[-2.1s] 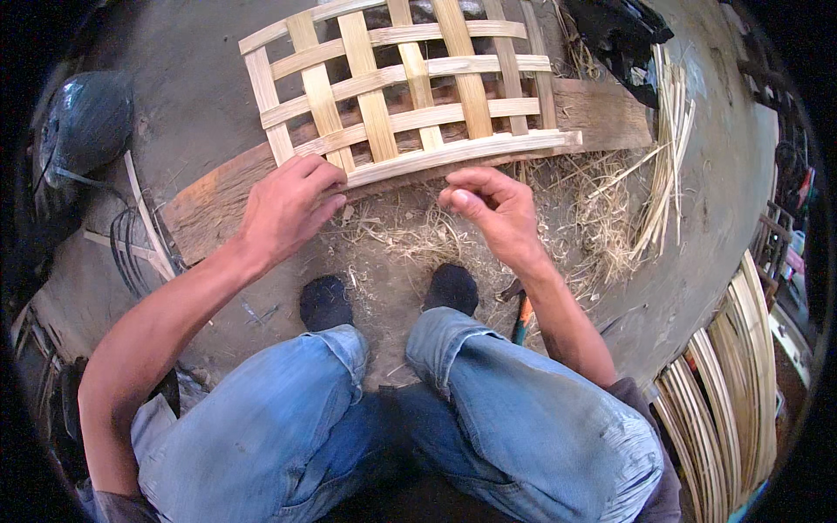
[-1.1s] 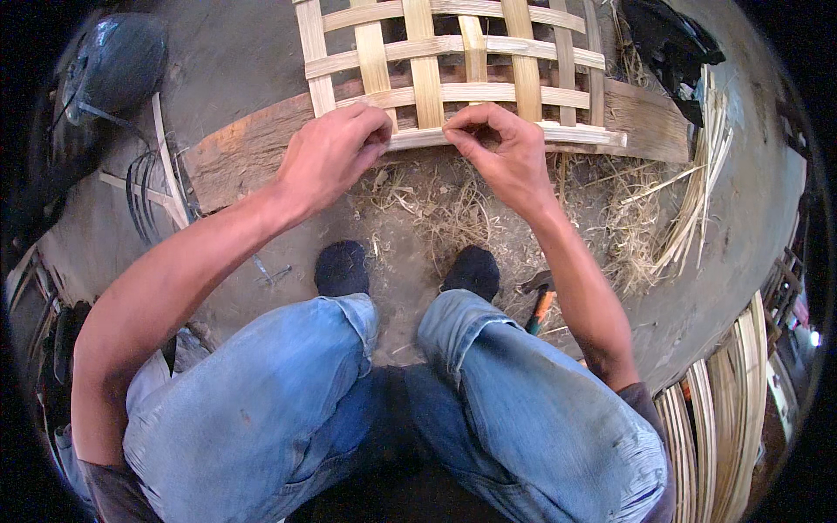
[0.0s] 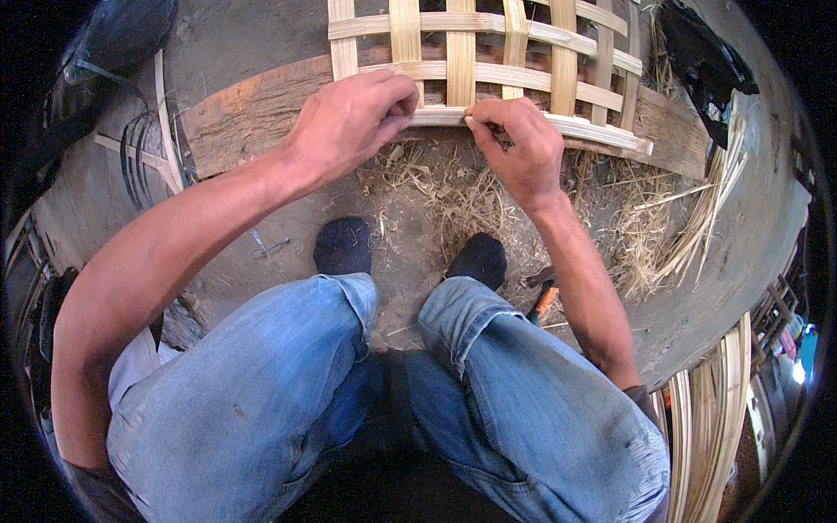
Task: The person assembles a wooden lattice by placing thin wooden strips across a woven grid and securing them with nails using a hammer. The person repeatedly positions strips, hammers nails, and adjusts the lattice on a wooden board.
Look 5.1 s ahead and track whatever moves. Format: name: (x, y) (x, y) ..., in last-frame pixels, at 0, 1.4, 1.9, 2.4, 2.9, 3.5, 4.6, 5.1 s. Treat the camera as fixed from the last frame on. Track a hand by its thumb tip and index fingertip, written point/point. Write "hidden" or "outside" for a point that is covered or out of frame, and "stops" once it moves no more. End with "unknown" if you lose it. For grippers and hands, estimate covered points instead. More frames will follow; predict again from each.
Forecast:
claw hammer with orange and green handle: (545, 297) (545, 297) (548, 296) (551, 291) (519, 163) (508, 160) (638, 175) hidden
left hand: (396, 119)/(399, 106) (459, 117)/(462, 86) (462, 118)/(460, 76) (460, 116)/(455, 80) (459, 116)/(450, 78) (456, 116)/(450, 77) (383, 119)/(405, 92) (415, 105)/(414, 84)
right hand: (474, 121)/(475, 113) (480, 126)/(474, 112) (561, 278)/(572, 274) (543, 302)/(556, 294) (517, 182)/(512, 166) (507, 176)/(511, 172) (634, 159)/(596, 132) unknown

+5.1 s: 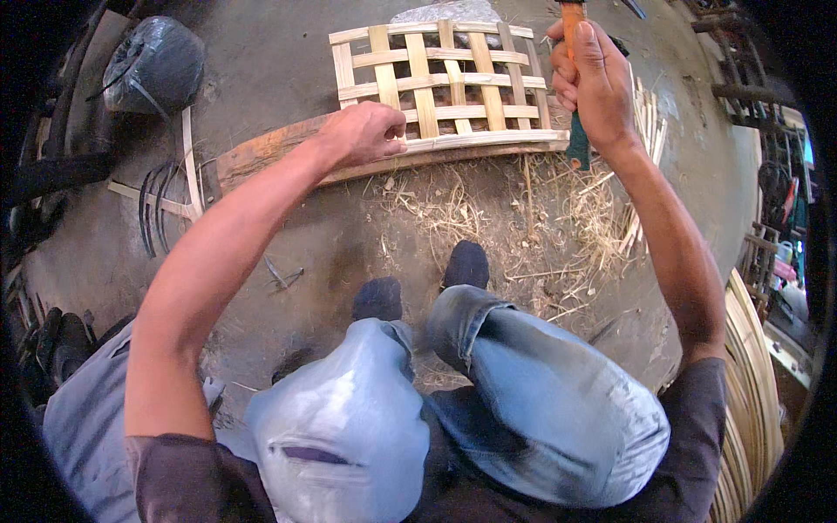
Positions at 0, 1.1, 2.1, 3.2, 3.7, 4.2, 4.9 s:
claw hammer with orange and green handle: (573, 39) outside (459, 43) (456, 159) (453, 165) (464, 167) (441, 165)
left hand: (392, 147)/(389, 134) (396, 149)/(390, 136) (392, 150)/(386, 137) (389, 153)/(395, 83) (389, 152)/(395, 84) (391, 151)/(396, 85) (372, 149)/(383, 86)
right hand: (579, 25)/(545, 35) outside outside (456, 170)/(466, 172) (447, 181)/(460, 173) (450, 178)/(465, 174) (430, 173)/(440, 161)

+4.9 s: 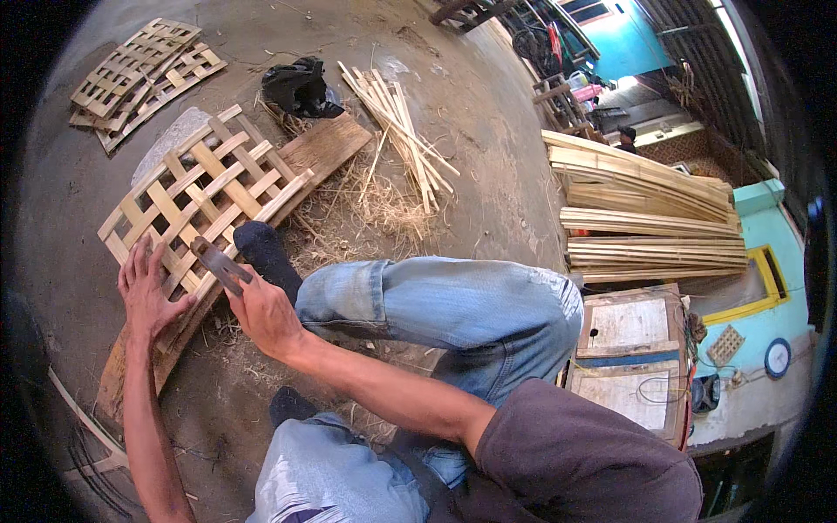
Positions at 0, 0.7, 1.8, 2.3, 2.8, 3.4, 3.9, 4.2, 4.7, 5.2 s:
claw hammer with orange and green handle: (232, 278) (249, 277) (253, 259) (243, 260) (334, 183) (367, 266) stops
woven wooden lattice: (203, 199) (199, 207) (190, 208) (197, 206) (189, 213) (189, 213) (189, 213) (189, 213) (189, 213) (196, 198)
left hand: (187, 299)/(160, 241) (204, 294)/(170, 236) (198, 288)/(166, 233) (198, 287)/(167, 234) (165, 291)/(138, 250) (71, 279)/(62, 256) (99, 216)/(96, 193) (110, 220)/(111, 195) (89, 294)/(89, 297) (141, 260)/(138, 251)
right hand: (232, 289)/(233, 273) (251, 289)/(255, 278) (238, 276)/(247, 265) (242, 267)/(252, 260) (331, 187)/(347, 189) (368, 249)/(367, 242) (348, 371)/(366, 354) (343, 315)/(355, 307) (406, 167)/(405, 166) (334, 87)/(335, 86)

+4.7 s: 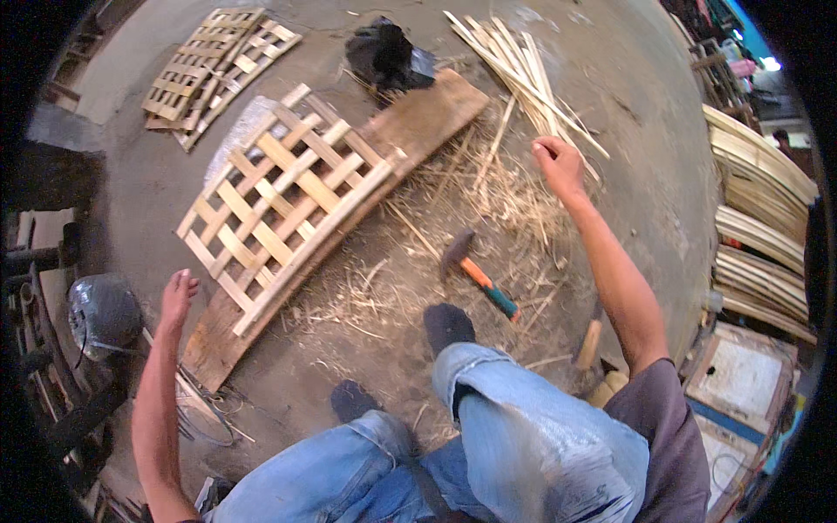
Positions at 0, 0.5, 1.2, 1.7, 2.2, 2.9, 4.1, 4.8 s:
left hand: (185, 271)/(187, 269) (229, 246)/(229, 234) (213, 259)/(217, 253) (199, 272)/(187, 260) (355, 316)/(346, 302) (328, 288)/(324, 282) (334, 226)/(322, 219) (337, 229)/(321, 222)
right hand: (533, 144)/(533, 142) (440, 43)/(442, 41) (401, 48)/(392, 40) (425, 78)/(432, 78) (352, 299)/(360, 293) (370, 254)/(359, 246) (347, 204)/(343, 196) (362, 249)/(357, 242)

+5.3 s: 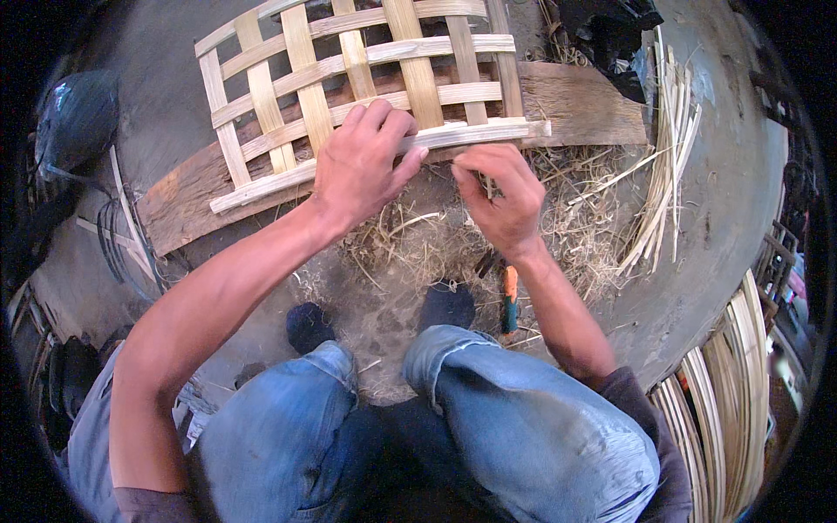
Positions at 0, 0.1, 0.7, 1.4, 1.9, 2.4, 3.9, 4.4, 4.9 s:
claw hammer with orange and green handle: (509, 282) (509, 282) (509, 282) (509, 282) (509, 282) (509, 282) (509, 282) (527, 274) (502, 183)
left hand: (421, 152)/(407, 130) (424, 152)/(412, 125) (510, 141)/(500, 117) (503, 143)/(493, 110) (429, 142)/(422, 124) (430, 142)/(421, 129) (441, 136)/(432, 106) (437, 135)/(430, 110) (437, 137)/(426, 109)
right hand: (465, 166)/(473, 158) (505, 160)/(517, 151) (561, 127)/(569, 121) (517, 138)/(529, 134) (455, 125)/(455, 115) (452, 135)/(453, 124) (525, 211)/(531, 200) (520, 280)/(531, 270) (494, 189)/(497, 169)

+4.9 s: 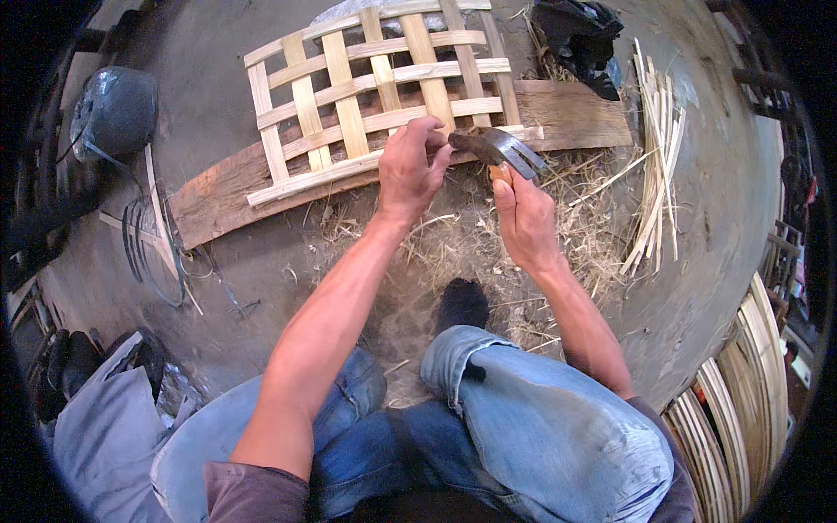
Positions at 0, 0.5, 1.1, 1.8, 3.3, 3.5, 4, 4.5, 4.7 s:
claw hammer with orange and green handle: (501, 170) (495, 171) (508, 188) (501, 178) (492, 180) (504, 191) (507, 177) (479, 162) (482, 159)
left hand: (446, 149)/(436, 123) (446, 151)/(434, 123) (437, 147)/(426, 118) (428, 151)/(421, 144) (425, 143)/(419, 139) stops
right hand: (496, 183)/(498, 169) (488, 186)/(492, 167) (501, 197)/(504, 177) (494, 188)/(494, 174) (487, 195)/(484, 183) (488, 193)/(487, 185) (481, 180)/(486, 163) (477, 173)/(492, 169) (479, 177)/(493, 173)

